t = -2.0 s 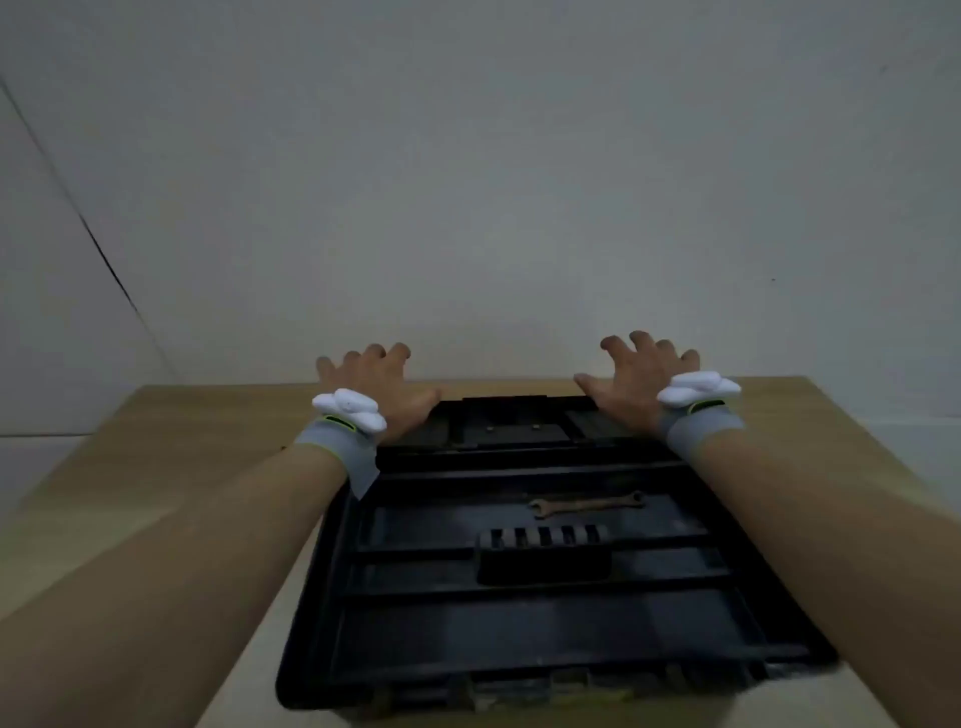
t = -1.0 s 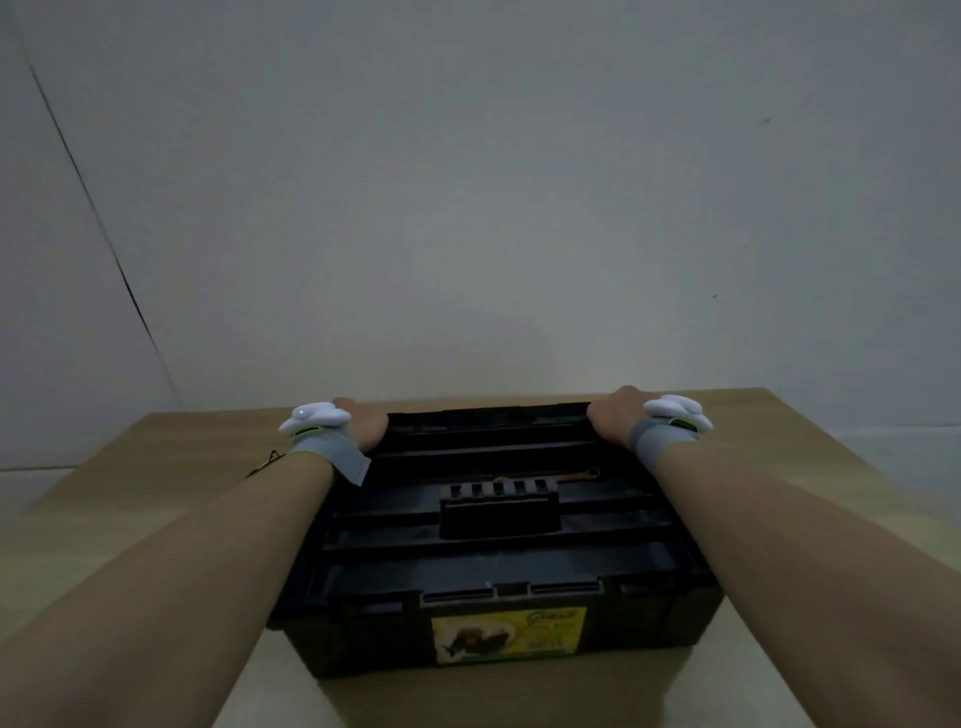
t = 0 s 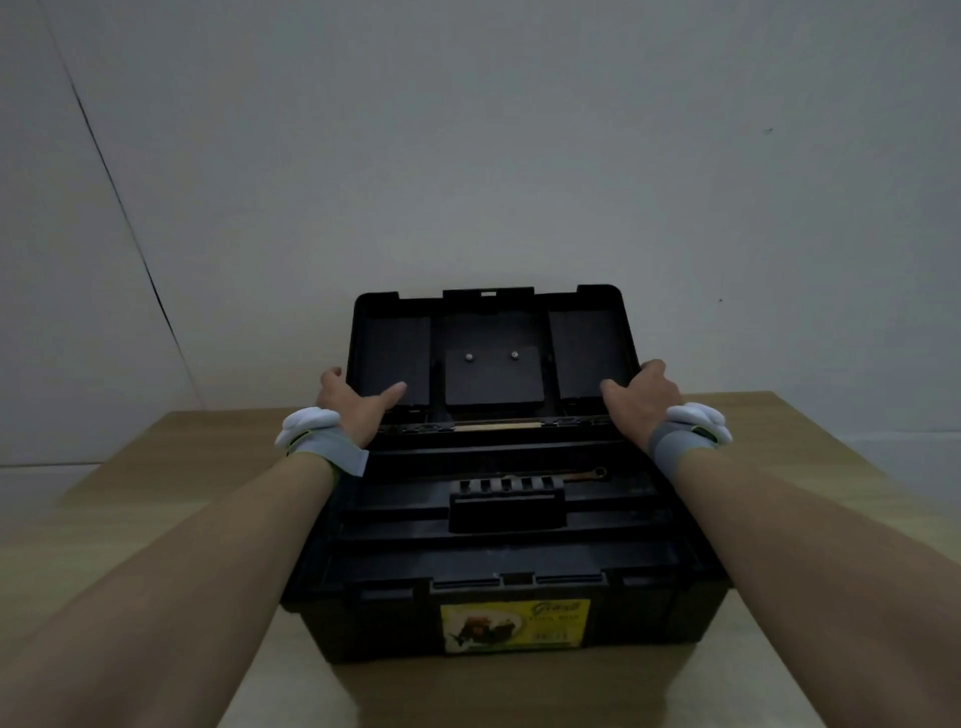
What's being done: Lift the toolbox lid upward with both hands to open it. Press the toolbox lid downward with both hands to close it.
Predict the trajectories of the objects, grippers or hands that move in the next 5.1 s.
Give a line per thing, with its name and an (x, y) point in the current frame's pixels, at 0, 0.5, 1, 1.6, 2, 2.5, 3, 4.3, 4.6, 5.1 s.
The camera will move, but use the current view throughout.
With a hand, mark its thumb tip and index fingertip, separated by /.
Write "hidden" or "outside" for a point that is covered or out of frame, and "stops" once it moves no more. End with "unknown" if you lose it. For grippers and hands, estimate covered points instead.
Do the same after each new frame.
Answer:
black and yellow toolbox: (503, 477) (498, 467) (491, 474) (494, 467) (497, 472) (503, 479) (504, 500) (512, 557) (512, 574) (511, 595)
left hand: (401, 382)/(337, 368) (372, 344)/(336, 361) (336, 321)/(326, 356) (328, 272)/(319, 307) (325, 259)/(299, 288) (328, 269)/(325, 271) (373, 293)/(343, 296) (388, 382)/(339, 374) (388, 412)/(337, 398) (387, 455)/(335, 434)
right hand: (610, 383)/(644, 379) (612, 364)/(647, 365) (605, 355)/(631, 357) (624, 298)/(651, 302) (626, 271)/(681, 275) (600, 260)/(638, 258) (601, 279)/(644, 275) (644, 353)/(686, 347) (649, 375)/(699, 369) (646, 415)/(679, 402)

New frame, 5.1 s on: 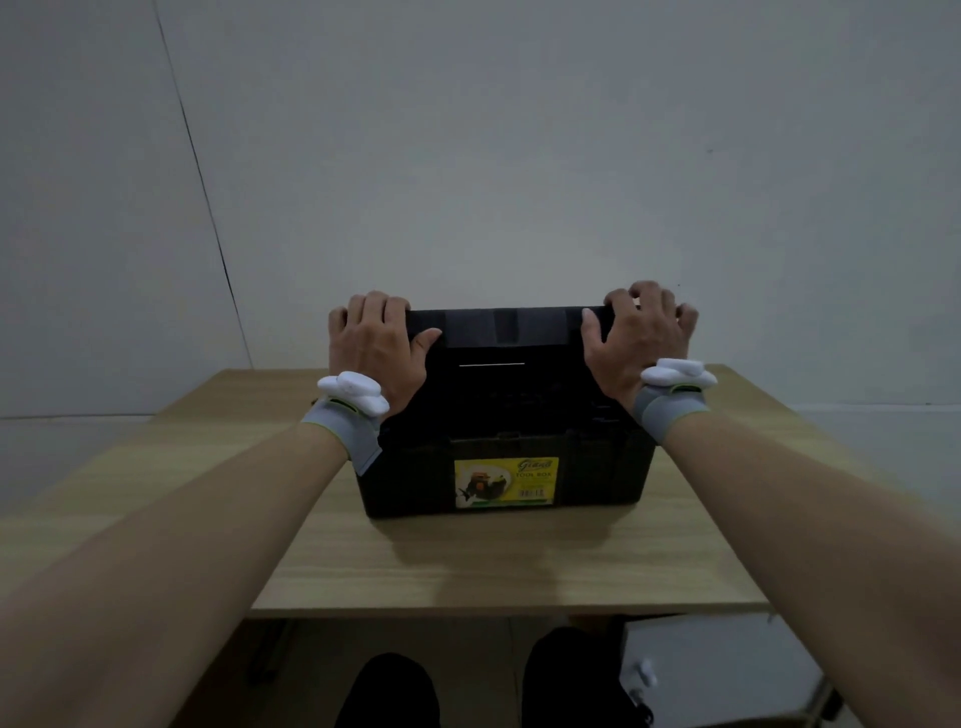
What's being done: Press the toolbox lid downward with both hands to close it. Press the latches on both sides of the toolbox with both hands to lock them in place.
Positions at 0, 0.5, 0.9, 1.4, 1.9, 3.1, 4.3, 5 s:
black and yellow toolbox: (505, 410) (504, 424) (505, 425) (504, 427) (503, 429) (503, 419) (490, 385) (485, 374)
left hand: (430, 330)/(396, 321) (433, 366)/(396, 349) (432, 384)/(397, 364) (433, 410)/(398, 388) (434, 428)/(398, 401) (446, 409)/(411, 385) (438, 378)/(410, 360) (437, 367)/(409, 351)
right hand: (591, 312)/(616, 311) (579, 340)/(598, 343) (583, 353)/(603, 355) (584, 374)/(605, 377) (586, 387)/(605, 391) (576, 392)/(600, 384) (552, 365)/(574, 359) (543, 354)/(566, 347)

